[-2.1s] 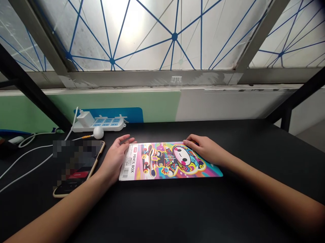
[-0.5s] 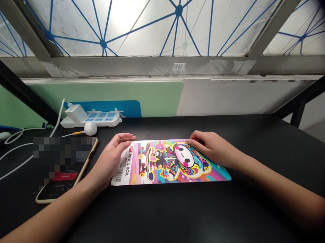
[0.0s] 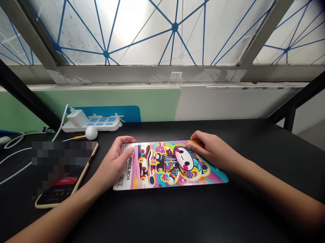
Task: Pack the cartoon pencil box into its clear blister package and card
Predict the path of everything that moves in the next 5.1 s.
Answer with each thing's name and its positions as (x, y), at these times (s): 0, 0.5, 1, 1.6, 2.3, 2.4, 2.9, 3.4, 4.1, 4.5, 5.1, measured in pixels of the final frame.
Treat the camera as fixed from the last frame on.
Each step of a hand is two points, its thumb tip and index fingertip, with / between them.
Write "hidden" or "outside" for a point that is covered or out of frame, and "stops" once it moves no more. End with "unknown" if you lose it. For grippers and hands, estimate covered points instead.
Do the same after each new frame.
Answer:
colorful cartoon backing card: (169, 164) (159, 153) (159, 165) (161, 167) (164, 136) (160, 136) (162, 148) (165, 149) (179, 150) (181, 150) (186, 150)
clear plastic blister tray: hidden (159, 141) (158, 151) (158, 154) (161, 155) (157, 154) hidden hidden hidden hidden (139, 168)
green cartoon pencil box: hidden (159, 141) (157, 150) (157, 153) (160, 156) (157, 155) hidden hidden hidden hidden (143, 165)
left hand: (135, 146)/(133, 141) (109, 133)/(124, 135) (134, 150)/(138, 146) (141, 165)/(142, 145) (140, 157)/(136, 130) (135, 149)/(128, 126) (138, 161)/(136, 165) (139, 152)/(134, 133) (143, 153)/(143, 142) (147, 154)/(142, 141) (142, 153)/(137, 138)
right hand: (186, 144)/(194, 145) (194, 145)/(203, 147) (194, 161)/(188, 160) (183, 168)/(183, 158) (187, 158)/(189, 134) (188, 155)/(191, 134) (178, 160)/(174, 152) (174, 169)/(165, 150) (169, 179)/(160, 156) (166, 180)/(155, 159) (172, 170)/(161, 156)

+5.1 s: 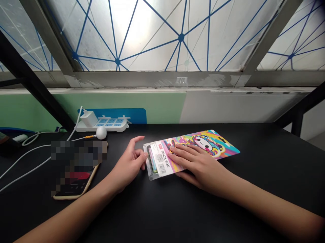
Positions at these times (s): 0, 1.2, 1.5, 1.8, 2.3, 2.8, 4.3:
colorful cartoon backing card: (192, 151) (184, 147) (184, 145) (189, 145) (218, 146) (211, 154) (168, 169)
clear plastic blister tray: (150, 164) (128, 140) (127, 141) (150, 148) (150, 148) (150, 148) (159, 144)
green cartoon pencil box: (153, 162) (134, 141) (133, 143) (150, 147) (150, 147) (150, 147) (157, 144)
left hand: (150, 152)/(145, 138) (144, 151)/(144, 135) (150, 160)/(143, 141) (152, 164)/(142, 140) (141, 151)/(140, 142) (135, 144)/(138, 139) (141, 149)/(144, 139)
right hand: (179, 170)/(168, 156) (172, 168)/(164, 152) (151, 168)/(145, 150) (158, 161)/(150, 150) (200, 154)/(182, 147) (198, 175)/(177, 164) (134, 192)/(129, 182)

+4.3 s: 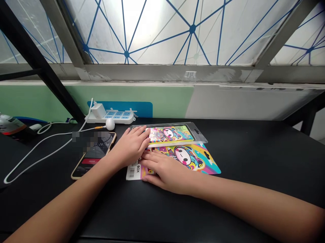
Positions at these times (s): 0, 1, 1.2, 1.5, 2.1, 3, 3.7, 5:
green cartoon pencil box: (166, 134) (165, 134) (165, 135) (165, 134) (167, 127) (178, 169) (183, 174) (181, 169)
left hand: (149, 139)/(151, 131) (148, 138)/(148, 126) (148, 138)/(148, 125) (147, 138)/(146, 122) (146, 132)/(146, 121) (140, 182)/(146, 158) (138, 183)/(134, 142) (145, 166)/(149, 163)
right hand: (144, 177)/(138, 168) (179, 139)/(175, 129) (178, 139)/(178, 129) (179, 141)/(180, 128) (190, 130)/(191, 124) (205, 188)/(201, 163) (216, 149)/(223, 165) (208, 160)/(204, 167)

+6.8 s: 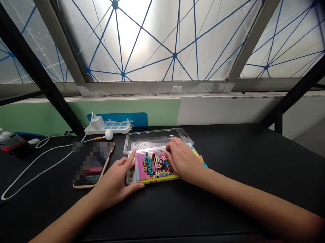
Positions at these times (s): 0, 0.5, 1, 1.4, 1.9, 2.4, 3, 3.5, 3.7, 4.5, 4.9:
colorful cartoon backing card: (132, 173) (132, 173) (132, 173) (132, 173) (132, 173) (132, 173) (132, 173) (164, 163) (163, 164) (175, 167) (176, 172)
green cartoon pencil box: (167, 165) (168, 164) (169, 166) (169, 165) (169, 168) (159, 134) (158, 140) (157, 139) (153, 138) (151, 138) (150, 138)
left hand: (140, 180)/(138, 151) (130, 177)/(139, 157) (137, 183)/(139, 156) (128, 173)/(137, 156) (137, 185)/(133, 149) (143, 142)/(132, 122) (147, 152)/(143, 136) (145, 150)/(148, 139) (143, 149)/(145, 138) (146, 152)/(143, 137) (144, 147)/(144, 138)
right hand: (166, 152)/(167, 154) (193, 209)/(187, 193) (206, 198)/(197, 149) (205, 169)/(195, 153) (201, 175)/(198, 153) (180, 139)/(180, 128) (180, 151)/(176, 146) (175, 180)/(162, 156) (176, 183)/(163, 157) (174, 156)/(176, 153) (174, 157)/(177, 155)

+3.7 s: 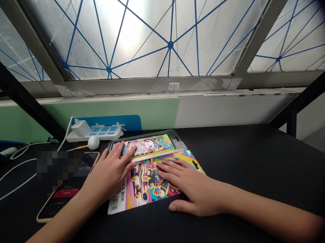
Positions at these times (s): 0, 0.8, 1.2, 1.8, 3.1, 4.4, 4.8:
colorful cartoon backing card: (156, 182) (171, 186) (172, 193) (187, 175) (210, 168) (215, 172) (215, 173)
clear plastic blister tray: (147, 148) (143, 148) (142, 149) (140, 157) (143, 171) (145, 176) (147, 186)
green cartoon pencil box: (146, 146) (143, 146) (142, 147) (138, 151) (143, 167) (145, 171) (149, 174)
left hand: (133, 162)/(135, 147) (136, 166)/(133, 146) (133, 159)/(135, 147) (133, 157)/(134, 159) (141, 169)/(140, 158) (150, 177)/(150, 162) (121, 154)/(136, 157)
right hand: (172, 212)/(155, 174) (170, 171)/(172, 166) (170, 172)/(173, 169) (181, 153)/(195, 161) (190, 154)/(198, 157) (181, 152)/(186, 157) (183, 154)/(191, 159)

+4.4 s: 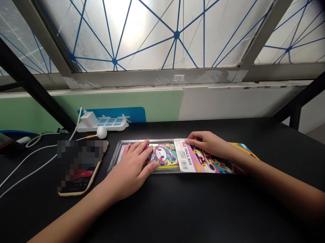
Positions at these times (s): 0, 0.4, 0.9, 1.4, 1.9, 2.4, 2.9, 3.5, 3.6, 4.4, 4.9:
colorful cartoon backing card: (216, 158) (216, 159) (219, 158) (195, 156) (163, 153) (166, 152) (167, 156) (164, 146) (163, 147) (163, 165) (168, 152)
clear plastic blister tray: (153, 157) (159, 158) (163, 156) (148, 156) hidden hidden hidden (163, 133) (161, 137) (160, 151) (165, 151)
green cartoon pencil box: (151, 156) (156, 156) (160, 154) (146, 156) hidden hidden hidden (163, 133) (161, 138) (160, 150) (164, 151)
left hand: (156, 161)/(156, 149) (132, 138)/(144, 142) (119, 132)/(132, 131) (109, 130)/(127, 130) (107, 130)/(127, 131) (125, 138)/(128, 133) (128, 141)/(123, 134) (120, 129)/(125, 134) (115, 128)/(120, 140) (143, 163)/(142, 141) (141, 160)/(148, 138)
right hand: (185, 141)/(189, 145) (187, 142)/(194, 147) (190, 141)/(192, 141) (163, 143)/(162, 135) (132, 143)/(136, 134) (188, 138)/(188, 135) (189, 142)/(189, 139) (199, 141)/(207, 138) (198, 144)/(206, 143) (188, 162)/(182, 144) (191, 147)/(190, 133)

